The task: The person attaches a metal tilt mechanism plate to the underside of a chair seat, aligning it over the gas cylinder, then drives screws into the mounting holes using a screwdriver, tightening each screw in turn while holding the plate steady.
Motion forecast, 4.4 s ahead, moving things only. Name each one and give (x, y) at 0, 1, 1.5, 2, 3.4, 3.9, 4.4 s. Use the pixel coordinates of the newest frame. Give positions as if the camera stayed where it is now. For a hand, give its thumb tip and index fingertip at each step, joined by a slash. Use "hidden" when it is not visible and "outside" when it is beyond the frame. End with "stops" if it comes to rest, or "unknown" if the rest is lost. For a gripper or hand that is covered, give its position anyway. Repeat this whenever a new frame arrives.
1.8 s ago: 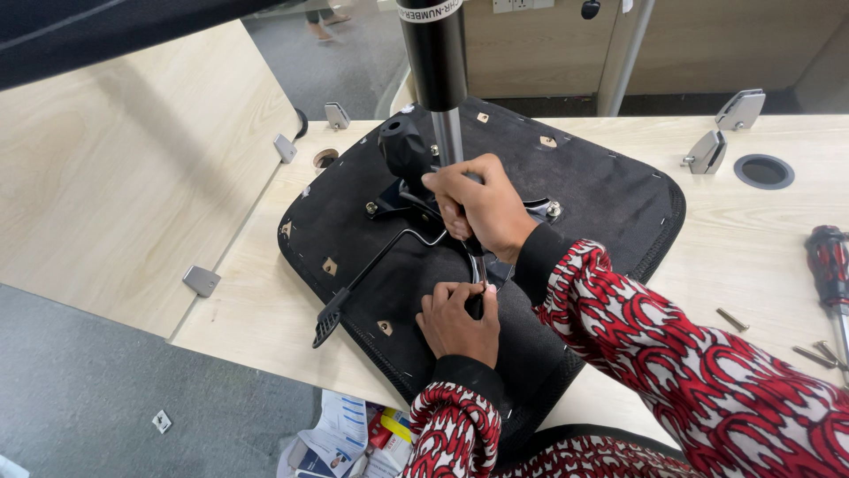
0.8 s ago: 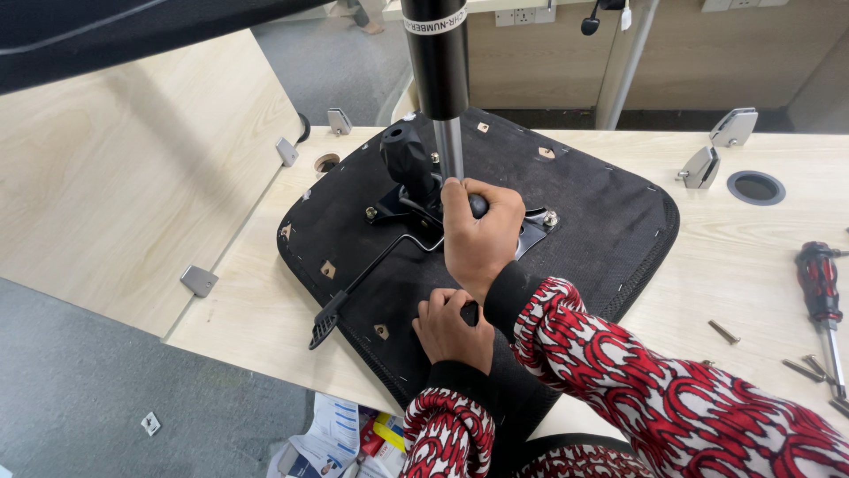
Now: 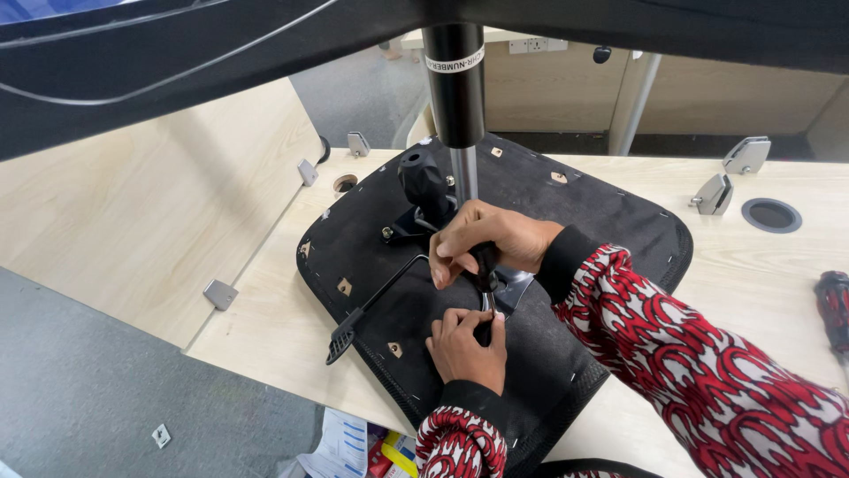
black-handled screwdriver: (487, 268) (512, 269) (498, 281) (476, 273) (483, 274) (495, 277) (490, 284)
right hand: (446, 246)/(476, 270) (503, 198)/(513, 233) (470, 239)/(492, 273) (437, 231)/(457, 259) (439, 257)/(462, 284) (468, 233)/(486, 267) (460, 231)/(470, 270)

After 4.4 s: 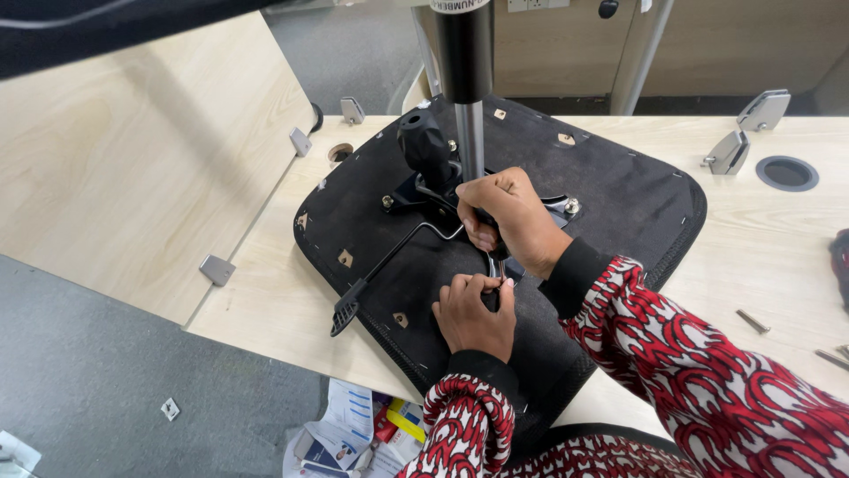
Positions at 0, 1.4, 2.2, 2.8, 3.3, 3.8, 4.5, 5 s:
black-handled screwdriver: (497, 244) (461, 246) (483, 254) (494, 253) (485, 251) (492, 236) (623, 160) (659, 120)
left hand: (509, 282)/(497, 291) (507, 295)/(484, 286) (509, 286)/(498, 293) (510, 285)/(500, 288) (507, 284)/(497, 286) (507, 283)/(499, 284) (524, 261)/(527, 257) (588, 207)/(584, 189)
right hand: (465, 189)/(476, 230) (419, 237)/(448, 274) (442, 210)/(461, 254) (455, 221)/(478, 256) (441, 211)/(460, 255) (458, 184)/(467, 235) (644, 104)/(653, 93) (671, 66)/(688, 47)

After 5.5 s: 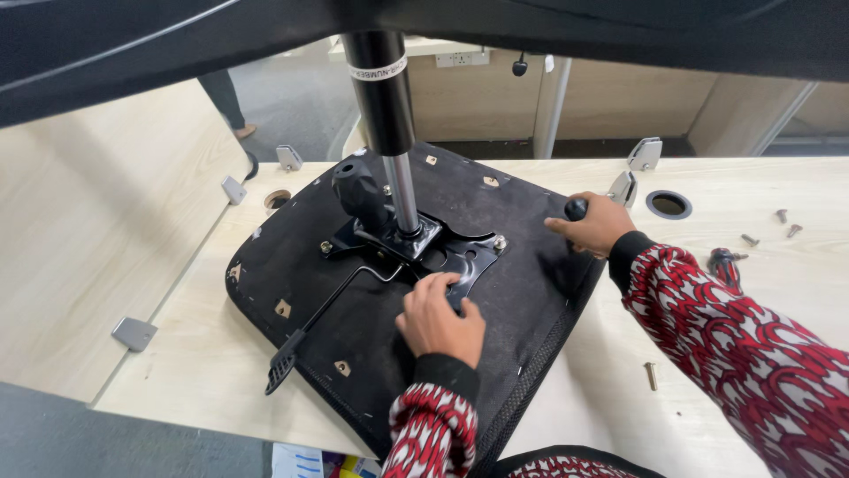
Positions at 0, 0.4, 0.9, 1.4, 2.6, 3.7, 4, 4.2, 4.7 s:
black-handled screwdriver: (576, 215) (581, 222) (577, 247) hidden (473, 237) (466, 209) (453, 206) (463, 201) (457, 233)
black office chair seat with tilt plate and base: (427, 285) (442, 293) (407, 304) (389, 297) (395, 302) stops
silver mounting screw: (500, 243) (500, 243) (500, 243) (500, 243) (452, 300) (460, 299) stops
left hand: (465, 304)/(454, 281) (387, 394)/(330, 419) (315, 382)/(289, 380) (247, 375)/(230, 374) (464, 296)/(455, 296) stops
right hand: (550, 226)/(572, 210) (555, 239)/(597, 238) (543, 274)/(596, 264) (522, 308)/(577, 274) (459, 178)/(475, 209) (428, 175)/(438, 216) (433, 188)/(441, 192) (455, 190)/(443, 173) (432, 237)/(432, 188)

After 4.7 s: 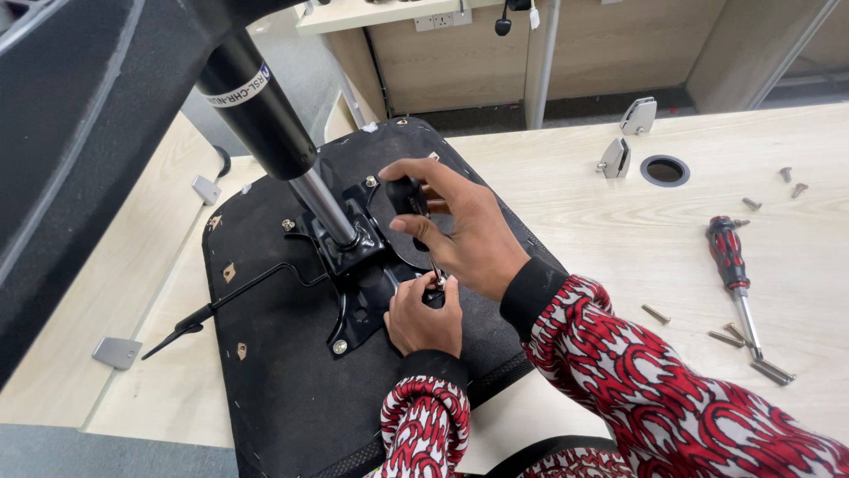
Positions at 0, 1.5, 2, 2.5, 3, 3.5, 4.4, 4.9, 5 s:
right hand: (391, 226)/(385, 174) (394, 240)/(389, 181) (404, 231)/(405, 169) (399, 239)/(395, 178) (396, 243)/(389, 190) (395, 238)/(392, 181) (401, 231)/(408, 177) stops

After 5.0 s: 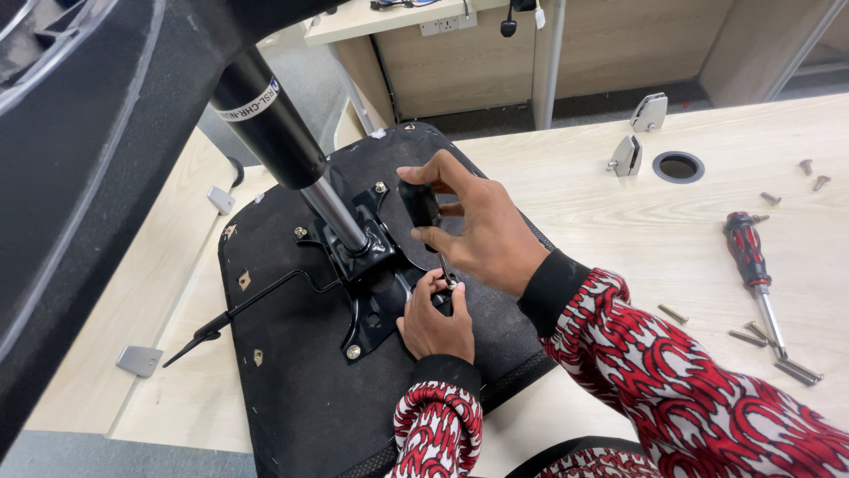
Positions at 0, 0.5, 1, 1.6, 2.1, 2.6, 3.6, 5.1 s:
black-handled screwdriver: (426, 218) (418, 223) (412, 227) (423, 224) (423, 225) (428, 228) (418, 226) (424, 219)
right hand: (412, 237)/(417, 189) (404, 241)/(406, 195) (401, 249)/(388, 202) (408, 245)/(401, 195) (409, 246)/(399, 200) (408, 248)/(399, 193) (404, 248)/(392, 197) (408, 236)/(399, 180)

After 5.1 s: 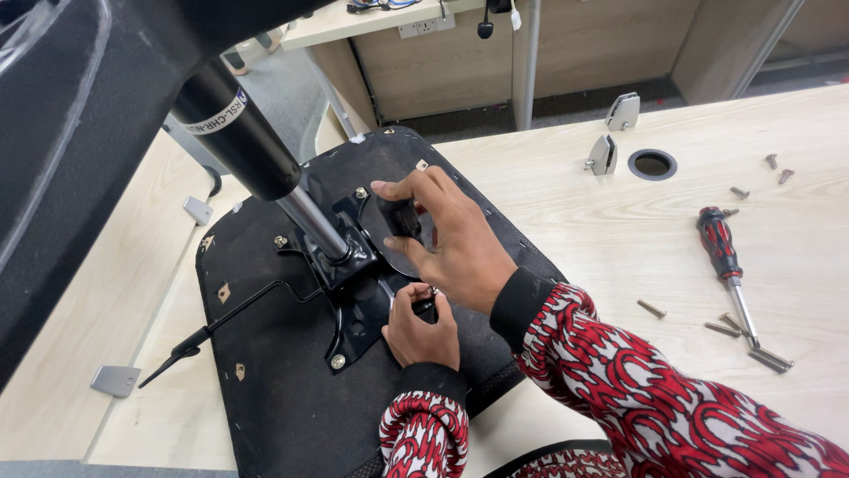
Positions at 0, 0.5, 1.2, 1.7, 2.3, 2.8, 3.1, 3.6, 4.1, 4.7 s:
black-handled screwdriver: (405, 227) (398, 241) (393, 235) (394, 236) (398, 236) (393, 242) (387, 235) (395, 230) (396, 225) (398, 232)
right hand: (389, 245)/(378, 188) (380, 262)/(356, 211) (377, 256)/(363, 209) (377, 260)/(359, 214) (390, 259)/(365, 210) (381, 263)/(354, 216) (379, 258)/(349, 217) (388, 255)/(359, 202) (383, 249)/(362, 203) (389, 259)/(372, 211)

